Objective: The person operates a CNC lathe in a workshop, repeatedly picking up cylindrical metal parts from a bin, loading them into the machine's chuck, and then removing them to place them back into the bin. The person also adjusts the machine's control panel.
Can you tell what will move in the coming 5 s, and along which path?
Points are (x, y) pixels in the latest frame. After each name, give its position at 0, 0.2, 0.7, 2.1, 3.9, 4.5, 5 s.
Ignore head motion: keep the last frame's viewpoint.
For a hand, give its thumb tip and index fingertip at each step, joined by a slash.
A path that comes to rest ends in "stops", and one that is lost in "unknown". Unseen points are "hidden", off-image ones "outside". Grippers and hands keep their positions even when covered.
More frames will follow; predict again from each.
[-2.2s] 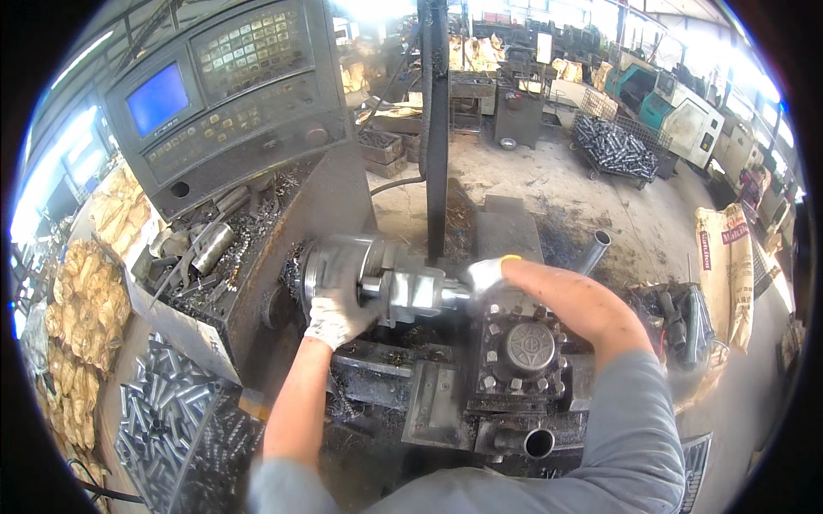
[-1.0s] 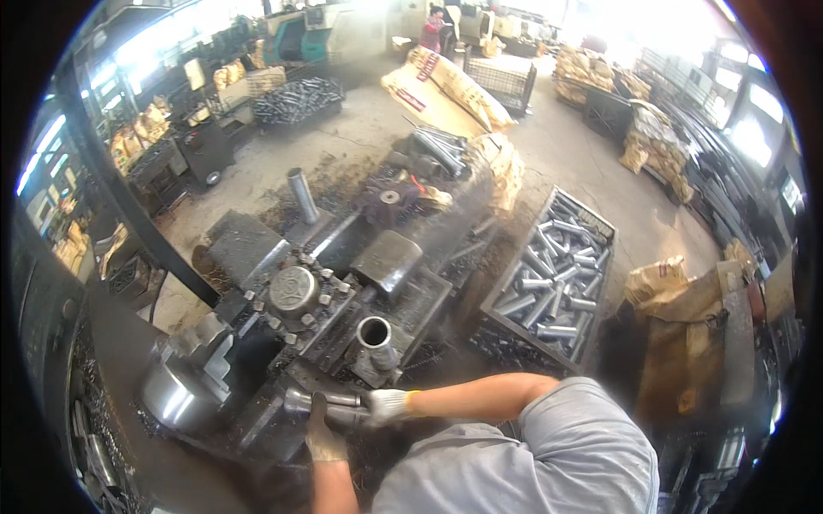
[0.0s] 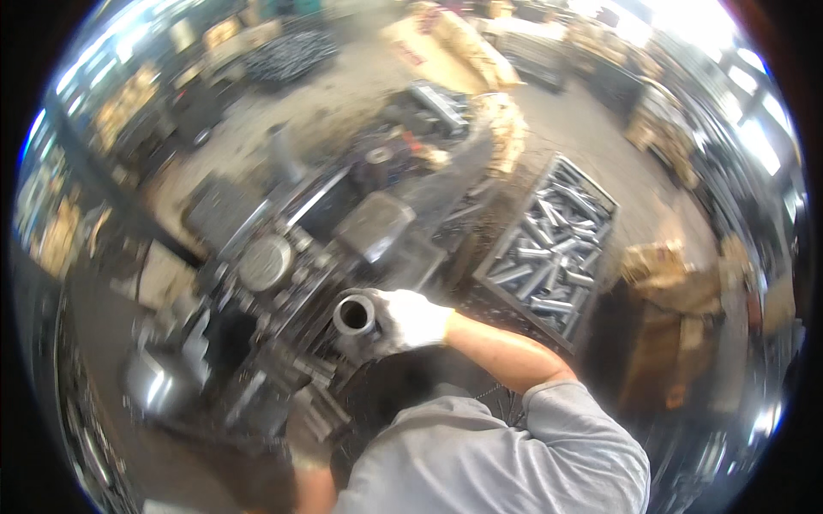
flared steel tube: (359, 323) (339, 386) (262, 425) (207, 286) hidden hidden hidden
split metal clamping sleeve: (324, 409) (339, 412) (293, 356) hidden hidden hidden hidden
left hand: (310, 408)/(313, 390) (303, 400)/(322, 384) (232, 415)/(252, 397) outside (635, 417)/(635, 410) (624, 425)/(626, 416) outside
right hand: (374, 331)/(365, 288) (358, 387)/(327, 367) (295, 378)/(295, 356) (229, 291)/(208, 280) outside outside outside

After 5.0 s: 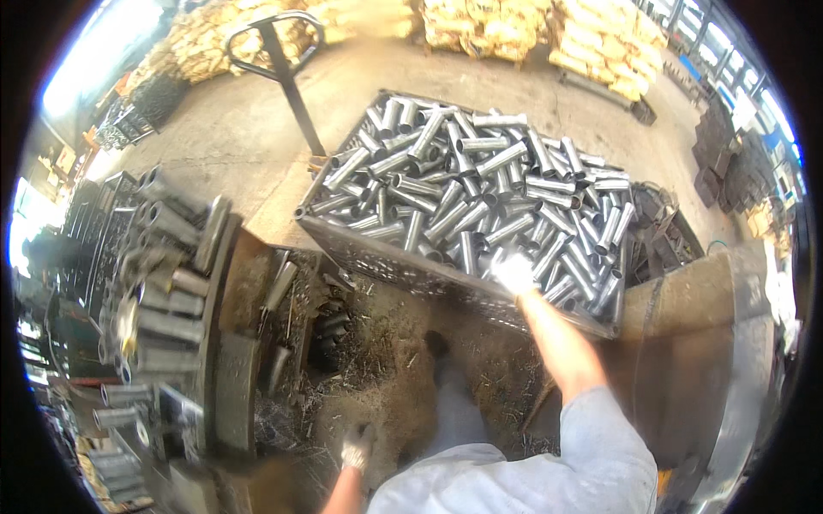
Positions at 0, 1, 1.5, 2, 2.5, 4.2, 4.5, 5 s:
flared steel tube: hidden (360, 318) outside (345, 486) outside outside stops
flared steel tube: hidden hidden hidden hidden (458, 247) outside stops
left hand: (369, 427)/(369, 427) (377, 323)/(364, 322) outside (363, 487)/(345, 489) outside unknown
right hand: (484, 264)/(503, 250) (420, 275)/(437, 273) (432, 244)/(443, 244) (435, 210)/(452, 213) (427, 242)/(423, 240) outside/(128, 513) (169, 460)/(167, 454) outside/(173, 506)

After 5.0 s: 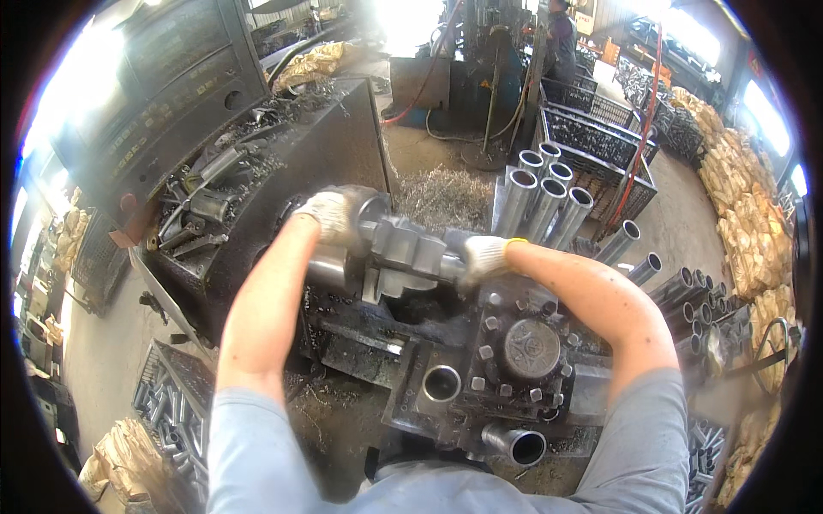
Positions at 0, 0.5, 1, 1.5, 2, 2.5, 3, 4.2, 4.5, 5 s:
flared steel tube: (514, 442) (514, 442) (514, 442) (514, 442) (422, 440) (345, 409) (364, 374) (453, 266) stops
flared steel tube: (451, 265) (495, 253) (392, 419) (435, 472) (508, 443) stops
split metal clamping sleeve: hidden hidden (417, 428) (376, 430) (397, 413) (416, 397) (388, 402) hidden hidden hidden
left hand: (365, 256)/(375, 198) (368, 231)/(372, 178) (410, 400)/(414, 391) (381, 409)/(392, 399) (432, 444)/(418, 404) (315, 366)/(358, 380) (314, 383)/(355, 335) (235, 379)/(246, 381) (184, 285)/(164, 267) (248, 356)/(237, 343)
right hand: (466, 288)/(478, 275) (533, 264)/(540, 248) (399, 437)/(414, 424) (437, 490)/(444, 460) (482, 443)/(503, 421) (421, 412)/(427, 399) (362, 433)/(385, 377) (492, 271)/(498, 233) (614, 383)/(624, 364) (529, 464)/(560, 430)

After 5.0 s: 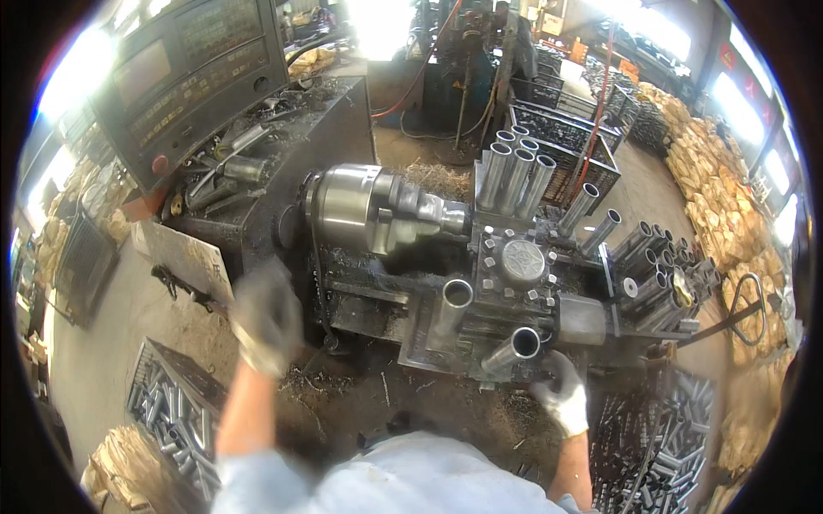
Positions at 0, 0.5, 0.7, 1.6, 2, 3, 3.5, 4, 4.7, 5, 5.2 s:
flared steel tube: (511, 352) (438, 422) (330, 487) hidden hidden hidden hidden hidden hidden hidden hidden
left hand: (286, 290)/(281, 273) (367, 481)/(357, 470) outside outside outside unknown
right hand: (536, 386)/(556, 353) (438, 412)/(441, 403) (350, 484)/(349, 463) outside unknown

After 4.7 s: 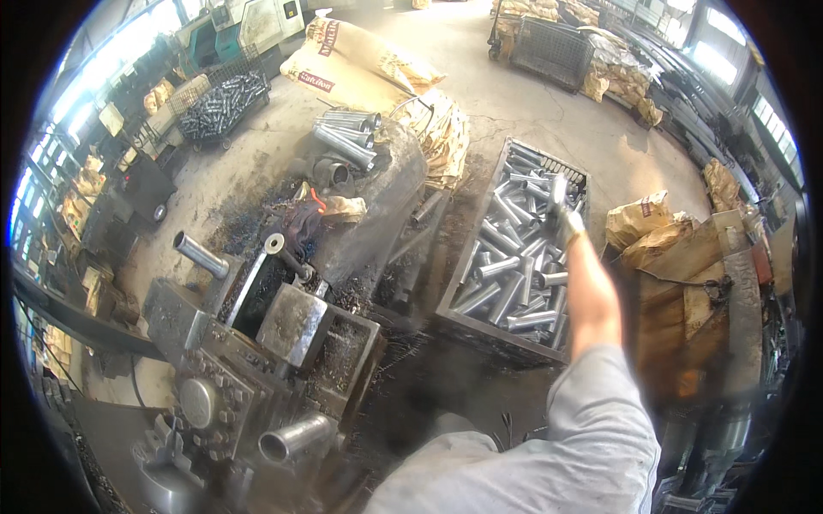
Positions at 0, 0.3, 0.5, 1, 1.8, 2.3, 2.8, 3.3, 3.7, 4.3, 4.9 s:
flared steel tube: (298, 438) (298, 438) (298, 438) outside (176, 480) (189, 402) (183, 399) (173, 428) (173, 428) hidden hidden
split metal clamping sleeve: hidden hidden hidden (277, 481) (185, 461) hidden hidden hidden hidden hidden hidden
left hand: (253, 481)/(264, 465) (254, 479)/(269, 461) (255, 488)/(271, 468) (262, 506)/(274, 489) outside/(213, 491) outside outside unknown
right hand: (551, 198)/(548, 207) (448, 244)/(447, 232) (349, 401)/(331, 360) (312, 501)/(278, 486) (201, 469)/(157, 449) (210, 402)/(195, 385) (196, 405)/(177, 393) (282, 462)/(264, 460) (321, 466)/(303, 464) outside outside

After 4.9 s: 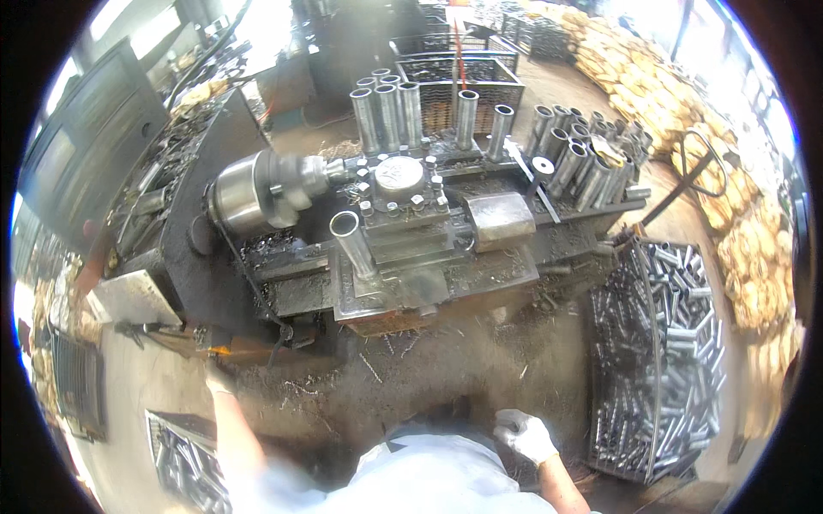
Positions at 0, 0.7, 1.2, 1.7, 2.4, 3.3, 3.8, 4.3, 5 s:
flared steel tube: (334, 171) (334, 171) (334, 171) (334, 171) (334, 171) (334, 171) (334, 171) (334, 171) (360, 160)
steel plug gauge: (541, 167) hidden hidden hidden (373, 158) (367, 161) (502, 164) (451, 148) hidden
left hand: (209, 351)/(219, 354) (342, 440)/(347, 445) (325, 427)/(325, 428) (337, 199)/(321, 160) (332, 199)/(327, 188) (338, 186)/(330, 179) (333, 186)/(332, 170) (257, 195)/(243, 162) (281, 190)/(258, 168)
right hand: (496, 429)/(500, 413) (355, 182)/(350, 169) (297, 119)/(299, 106) (546, 199)/(546, 193) (398, 180)/(400, 176) (389, 184)/(388, 182) (528, 179)/(526, 174) (485, 175)/(486, 168) (395, 163)/(396, 145)

